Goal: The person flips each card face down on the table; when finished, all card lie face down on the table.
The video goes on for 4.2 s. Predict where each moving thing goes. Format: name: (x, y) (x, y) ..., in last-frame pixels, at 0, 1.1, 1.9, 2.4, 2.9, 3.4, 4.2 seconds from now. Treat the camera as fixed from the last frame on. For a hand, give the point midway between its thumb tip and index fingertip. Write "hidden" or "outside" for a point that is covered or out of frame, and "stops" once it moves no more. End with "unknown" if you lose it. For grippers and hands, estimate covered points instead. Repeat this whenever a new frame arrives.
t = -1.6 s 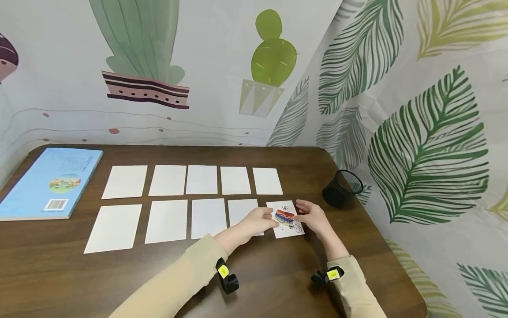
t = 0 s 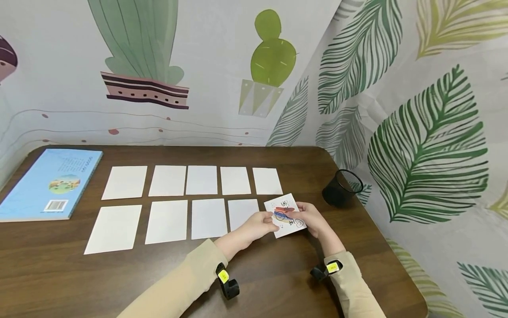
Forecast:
white picture flashcard: (285, 216) (276, 199) (275, 197) (279, 203) (279, 211) (278, 213) (278, 215)
left hand: (277, 223) (277, 196) (274, 191) (272, 199) (268, 207) (265, 207) (262, 206)
right hand: (288, 212) (278, 196) (277, 196) (289, 198) (290, 205) stops

